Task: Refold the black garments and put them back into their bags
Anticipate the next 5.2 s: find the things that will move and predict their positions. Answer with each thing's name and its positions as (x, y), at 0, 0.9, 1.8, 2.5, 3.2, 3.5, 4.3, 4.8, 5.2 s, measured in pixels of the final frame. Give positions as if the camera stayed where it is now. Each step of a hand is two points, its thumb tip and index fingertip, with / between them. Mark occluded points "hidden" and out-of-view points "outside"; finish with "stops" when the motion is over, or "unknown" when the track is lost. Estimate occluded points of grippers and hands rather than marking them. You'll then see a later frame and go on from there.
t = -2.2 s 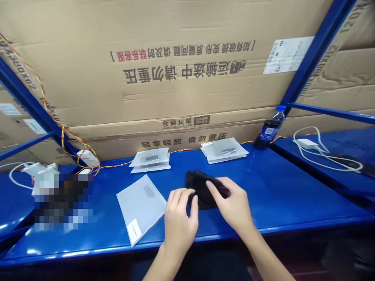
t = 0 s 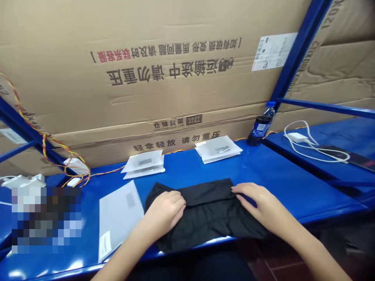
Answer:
black garment: (204, 213) (196, 209) (198, 216) (194, 199) (195, 210) (196, 207) (180, 213) (195, 231) (214, 247)
frosted plastic zip bag: (120, 218) (120, 218) (120, 218) (120, 218) (120, 218) (120, 218) (117, 219) (140, 214) (172, 208)
left hand: (184, 204)/(186, 208) (178, 173)/(176, 172) (157, 235)/(160, 235) (189, 219)/(191, 207) (185, 246)/(191, 229) (181, 243)/(188, 228) (135, 206)/(128, 204) (126, 240)/(151, 219) (161, 225)/(177, 203)
right hand: (237, 196)/(230, 195) (215, 163)/(216, 163) (257, 220)/(248, 218) (228, 184)/(230, 186) (212, 199)/(209, 194) (218, 192)/(226, 197) (170, 241)/(172, 202) (210, 237)/(193, 209) (210, 235)/(206, 214)

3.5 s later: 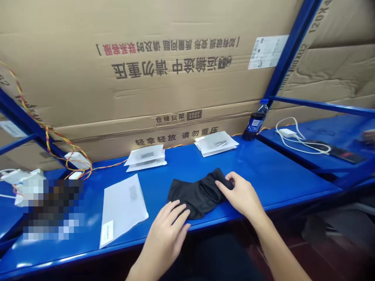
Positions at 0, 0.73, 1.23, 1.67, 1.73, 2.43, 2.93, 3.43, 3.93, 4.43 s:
black garment: (198, 194) (184, 198) (198, 213) (217, 223) (185, 224) (174, 204) (200, 196) hidden hidden hidden
frosted plastic zip bag: (124, 208) (122, 208) (145, 202) (176, 193) (183, 184) (174, 194) (187, 194) (181, 199) (180, 146) (182, 151)
left hand: (186, 223)/(192, 211) (140, 195)/(133, 194) (134, 223)/(156, 206) (167, 208)/(181, 188) (171, 209)/(186, 187) (171, 218)/(180, 201) (171, 219)/(179, 221) (149, 222)/(158, 220) (159, 206)/(161, 197) (145, 172)/(147, 168)
right hand: (218, 180)/(225, 184) (176, 222)/(176, 188) (211, 218)/(196, 193) (213, 214)/(208, 197) (201, 221)/(191, 210) (178, 206)/(169, 196) (183, 224)/(175, 221) (213, 196)/(205, 189) (188, 151)/(175, 145) (186, 157)/(178, 157)

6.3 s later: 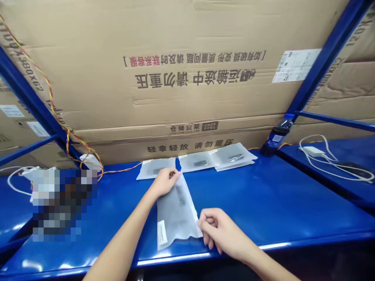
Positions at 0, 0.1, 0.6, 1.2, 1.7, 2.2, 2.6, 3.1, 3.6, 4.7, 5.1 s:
black garment: hidden hidden hidden (185, 218) (202, 207) (202, 221) (227, 209) (217, 209) (201, 206) (219, 217) (217, 217)
frosted plastic zip bag: (178, 212) (179, 213) (177, 211) (185, 220) (163, 217) (159, 213) (135, 208) stops
left hand: (180, 173)/(177, 181) (182, 174)/(179, 181) (179, 172)/(177, 180) (189, 179)/(189, 184) (160, 177)/(157, 184) (171, 195)/(173, 196) (211, 215)/(212, 205) (194, 211)/(195, 201) (183, 209)/(186, 198) (186, 259)/(200, 261) (199, 210)/(202, 204)
right hand: (192, 220)/(200, 228) (192, 217)/(199, 226) (191, 224)/(199, 234) (178, 206)/(185, 208) (207, 195)/(213, 184) (206, 231)/(200, 212) (241, 200)/(247, 192) (242, 197)/(239, 192) (218, 207)/(214, 196) (282, 226)/(274, 231) (250, 201)/(237, 191)

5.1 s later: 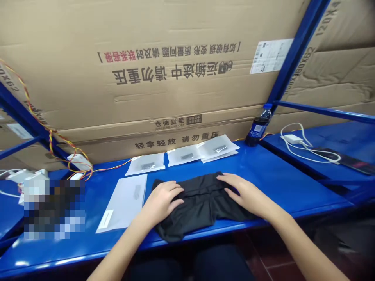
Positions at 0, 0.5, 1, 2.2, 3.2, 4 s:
black garment: (198, 205) (193, 214) (193, 210) (187, 201) (186, 193) (192, 195)
left hand: (181, 200)/(184, 194) (174, 173)/(173, 175) (175, 175)/(173, 174) (151, 195)/(153, 196) (186, 205)/(185, 192) (180, 212)/(184, 205)
right hand: (227, 189)/(218, 181) (208, 165)/(208, 167) (208, 165)/(209, 166) (229, 185)/(226, 182) (207, 176)/(210, 173) (208, 176)/(210, 168)

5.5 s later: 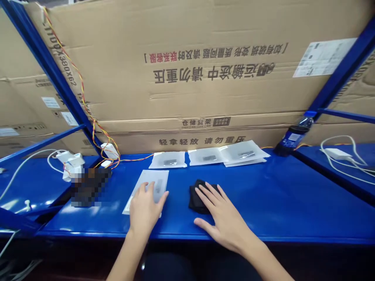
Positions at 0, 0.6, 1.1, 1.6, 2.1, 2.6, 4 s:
black garment: (200, 197) (231, 216) (202, 219) (191, 203) (199, 203) (215, 206) hidden
frosted plastic zip bag: (148, 190) (170, 191) (207, 195) (192, 195) (196, 197) (198, 203) (208, 152)
left hand: (163, 191)/(156, 184) (162, 208)/(177, 202) (183, 211)/(207, 191) (186, 213)/(205, 196) (187, 218)/(194, 216) (190, 225)/(199, 229) (168, 169)/(169, 169)
right hand: (195, 218)/(195, 188) (241, 222)/(231, 201) (206, 218)/(193, 206) (195, 203)/(184, 193) (211, 207)/(200, 199) (210, 231)/(199, 225) (195, 164)/(202, 174)

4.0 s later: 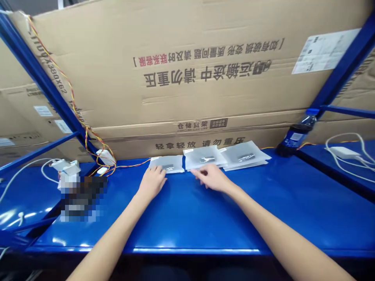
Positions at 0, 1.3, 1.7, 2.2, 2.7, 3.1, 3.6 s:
frosted plastic zip bag: (167, 164) (187, 209) (179, 196) (176, 201) (185, 202) (187, 200) (159, 193)
black garment: hidden hidden hidden hidden (189, 197) (203, 181) (206, 199)
left hand: (164, 176)/(164, 176) (190, 173)/(186, 184) (176, 164)/(175, 170) (181, 164)/(180, 174) (181, 162)/(186, 168) (179, 170)/(176, 178) (165, 163)/(165, 167)
right hand: (191, 171)/(198, 181) (187, 174)/(195, 183) (187, 190)/(196, 200) (183, 186)/(185, 188) (180, 193)/(183, 190) (198, 171)/(199, 166) (199, 206)/(207, 185)

